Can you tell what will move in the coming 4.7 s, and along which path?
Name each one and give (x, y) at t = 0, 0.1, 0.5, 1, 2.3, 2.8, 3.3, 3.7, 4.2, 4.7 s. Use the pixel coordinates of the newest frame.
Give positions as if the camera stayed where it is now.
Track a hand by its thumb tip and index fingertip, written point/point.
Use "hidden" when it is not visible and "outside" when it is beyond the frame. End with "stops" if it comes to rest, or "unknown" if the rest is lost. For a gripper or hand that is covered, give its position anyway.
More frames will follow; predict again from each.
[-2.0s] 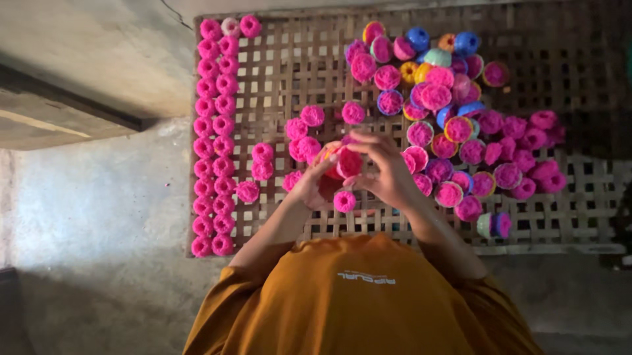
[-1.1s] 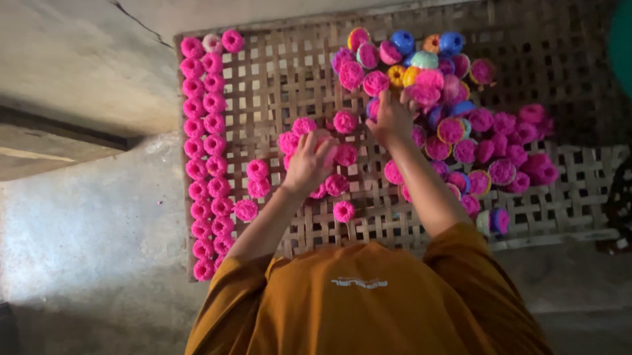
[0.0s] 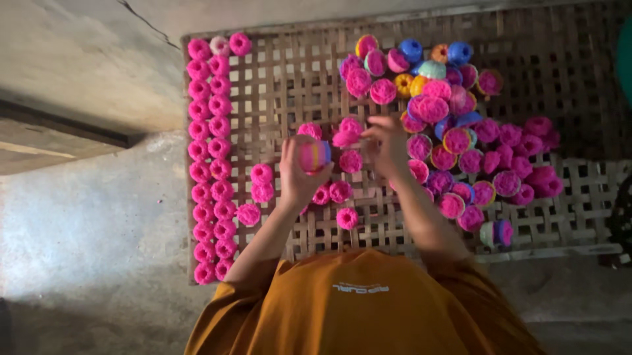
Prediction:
stack of colorful plastic molds: (314, 156) (323, 157) (322, 149) (326, 150) (318, 140) (319, 145) (329, 160) (328, 165) (330, 155) (331, 158)
pink mold with pink cracker: (383, 92) (381, 93) (343, 138) (339, 146) hidden hidden hidden hidden hidden hidden
pink mold with pink cracker: (357, 82) (357, 82) (357, 82) (357, 82) (356, 126) (346, 147) hidden hidden hidden hidden
purple mold with pink cracker: (350, 67) (350, 67) (350, 67) (350, 67) (327, 140) hidden hidden hidden hidden hidden
pale mold with pink cracker: (419, 147) (419, 147) (419, 147) (419, 147) (419, 147) (419, 147) (417, 153) (391, 182) hidden hidden
left hand: (331, 162)/(315, 139) (335, 165)/(314, 137) (316, 145)/(311, 135) (337, 156)/(326, 140) (320, 150)/(314, 131) (330, 160)/(316, 134) (336, 169)/(331, 154) (339, 167)/(325, 140) (332, 162)/(328, 145) (335, 164)/(327, 147)
right hand: (366, 138)/(365, 131) (370, 110)/(380, 100) (339, 162)/(344, 115) (334, 166)/(341, 152) (358, 140)/(349, 109) (339, 154)/(346, 146) (391, 150)/(393, 143) (368, 167)/(374, 160) (346, 175)/(347, 165) (346, 175)/(363, 130)

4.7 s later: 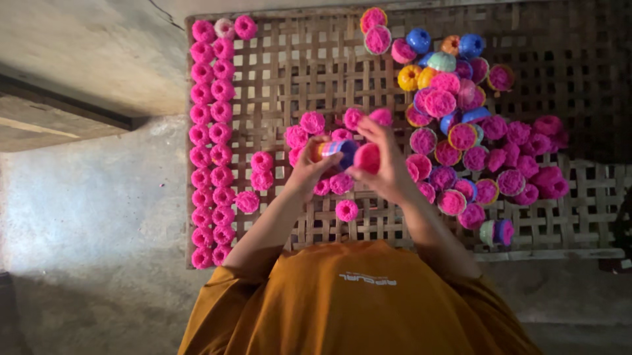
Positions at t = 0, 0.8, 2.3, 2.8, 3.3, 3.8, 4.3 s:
stack of colorful plastic molds: (335, 153) (333, 144) (312, 143) (349, 151) (349, 156) (350, 143) (344, 145)
green mold with pink cracker: hidden hidden (420, 132) (372, 157) (367, 158) (365, 145) (358, 148)
left hand: (338, 159)/(331, 142) (341, 150)/(332, 136) (325, 156)/(305, 129) (349, 160)/(346, 141) (356, 165)/(350, 146) (359, 154)/(347, 130) (351, 158)/(333, 127)
right hand: (349, 170)/(367, 125) (374, 149)/(375, 144) (379, 154)/(391, 157) (362, 179)/(377, 138) (363, 172)/(369, 155) (396, 148)/(394, 135) (391, 171)/(396, 146)

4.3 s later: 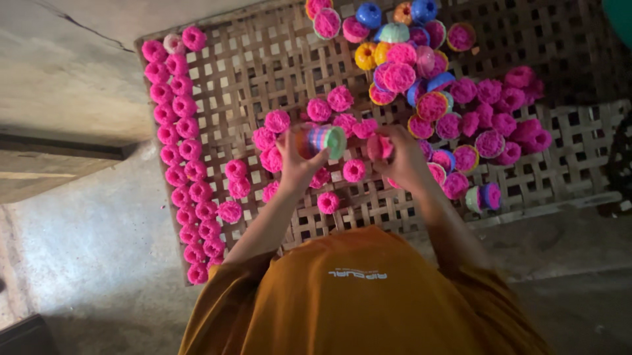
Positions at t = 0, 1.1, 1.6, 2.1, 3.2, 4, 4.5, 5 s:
stack of colorful plastic molds: (322, 141) (531, 90) hidden hidden hidden hidden hidden hidden
stack of pink, yellow and blue molds: hidden hidden (431, 98) (371, 148) (265, 204) (298, 216) (303, 177) (324, 226)
green mold with pink cracker: (335, 142) (550, 101) hidden hidden hidden hidden hidden hidden
pink mold with pink cracker: hidden hidden (404, 171) (404, 171) (404, 171) (404, 171) (404, 171) (413, 155)
left hand: (331, 153)/(308, 125) (539, 98)/(524, 53) (452, 116)/(452, 73) (375, 167)/(378, 125) (275, 212)/(276, 196) (300, 216)/(299, 207) (307, 191)/(305, 166) (317, 192)/(332, 197)
right hand: (373, 159)/(374, 133) (450, 155)/(474, 130) unknown

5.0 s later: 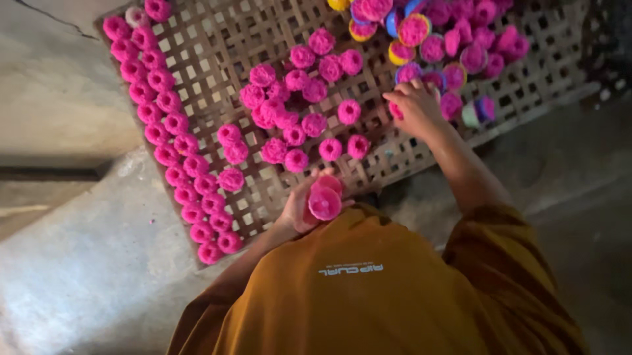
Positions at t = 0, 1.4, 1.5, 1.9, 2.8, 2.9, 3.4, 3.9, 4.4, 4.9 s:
stack of pink, yellow and blue molds: (325, 199) (335, 134) (350, 140) (341, 126) (353, 137) (343, 126) (334, 139) (346, 136) (341, 128) (329, 115)
blue mold with pink cracker: (408, 76) (408, 76) (408, 76) (382, 122) (366, 134) (353, 124) (344, 138) (352, 135) (350, 125) hidden
yellow mold with pink cracker: (401, 52) (401, 52) (401, 52) (401, 52) (401, 52) (401, 52) (401, 52) (401, 52) (379, 85) (380, 89)
left hand: (311, 167)/(327, 169) (348, 142)/(335, 121) (359, 146)/(353, 125) (362, 136)/(344, 114) (364, 139)/(354, 119) (352, 132)/(337, 113) (341, 141)/(329, 122) (337, 130)/(339, 118) (349, 133)/(348, 117) (336, 124)/(328, 93)
right hand: (394, 115)/(384, 88) (378, 124)/(383, 105) (381, 116)/(399, 89) (378, 146)/(390, 98) (370, 147)/(371, 133) (378, 122)/(376, 114) (369, 126)/(365, 116) (361, 146)/(361, 135) (386, 91)/(372, 78) (371, 117)/(373, 81)

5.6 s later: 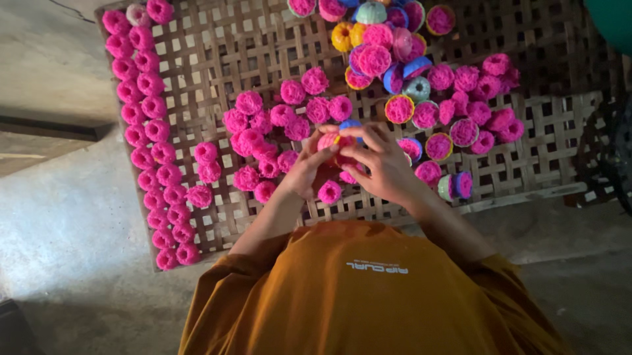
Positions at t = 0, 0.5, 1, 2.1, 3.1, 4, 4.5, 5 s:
stack of pink, yellow and blue molds: (331, 144) (320, 134) (301, 132) (312, 137) (332, 134) (327, 132) (334, 140) (343, 143)
yellow mold with pink cracker: (341, 145) (331, 137) (310, 128) hidden hidden hidden hidden hidden
yellow mold with pink cracker: (399, 108) (399, 108) (399, 108) (391, 114) (347, 136) hidden hidden hidden
mint green mold: (417, 90) (417, 90) (417, 90) (417, 90) (417, 90) (397, 110) (374, 146) (357, 145)
left hand: (334, 146)/(336, 131) (325, 140)/(319, 123) (319, 141)/(301, 117) (329, 143)/(306, 120) (342, 137)/(330, 120) (343, 146)/(326, 115) (343, 141)/(326, 113) (342, 148)/(340, 131)
right hand: (344, 167)/(344, 153) (360, 125)/(360, 116) (348, 143)/(356, 108) (383, 125)/(390, 103) (359, 140)/(364, 131) (410, 115)/(406, 94) (395, 136)/(382, 118) (366, 154)/(367, 134)

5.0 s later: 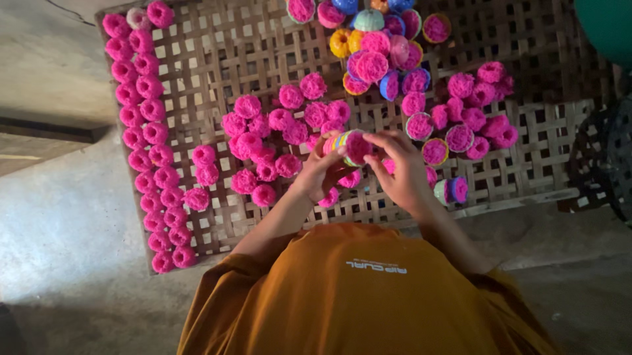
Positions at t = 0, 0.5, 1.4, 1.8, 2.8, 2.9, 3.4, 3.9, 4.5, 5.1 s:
stack of pink, yellow and blue molds: (342, 145) (338, 141) (340, 144) (355, 154) (351, 150) (349, 148) (346, 145) (333, 133) (348, 144) (348, 147)
mint mold with pink cracker: hidden hidden (394, 152) (382, 177) (377, 164) (377, 164) (377, 164) (377, 164) (373, 153) (367, 150)
blue mold with pink cracker: hidden hidden (396, 137) (370, 164) (365, 153) (365, 153) (361, 146) (349, 136) hidden hidden
left hand: (341, 150)/(338, 134) (348, 148)/(335, 129) (348, 148)/(325, 127) (359, 161)/(350, 142) (352, 157)/(343, 134) (353, 159)/(344, 135) (351, 156)/(340, 133) (343, 145)/(310, 113) (354, 155)/(341, 131) (358, 158)/(339, 131)
right hand: (365, 156)/(366, 136) (362, 147)/(366, 140) (393, 161)/(401, 140) (391, 183)/(381, 161) (386, 162)/(392, 143) (376, 166)/(380, 151) (362, 165)/(368, 157) (375, 153)/(389, 126) (364, 177)/(375, 136) (366, 165)/(370, 156)

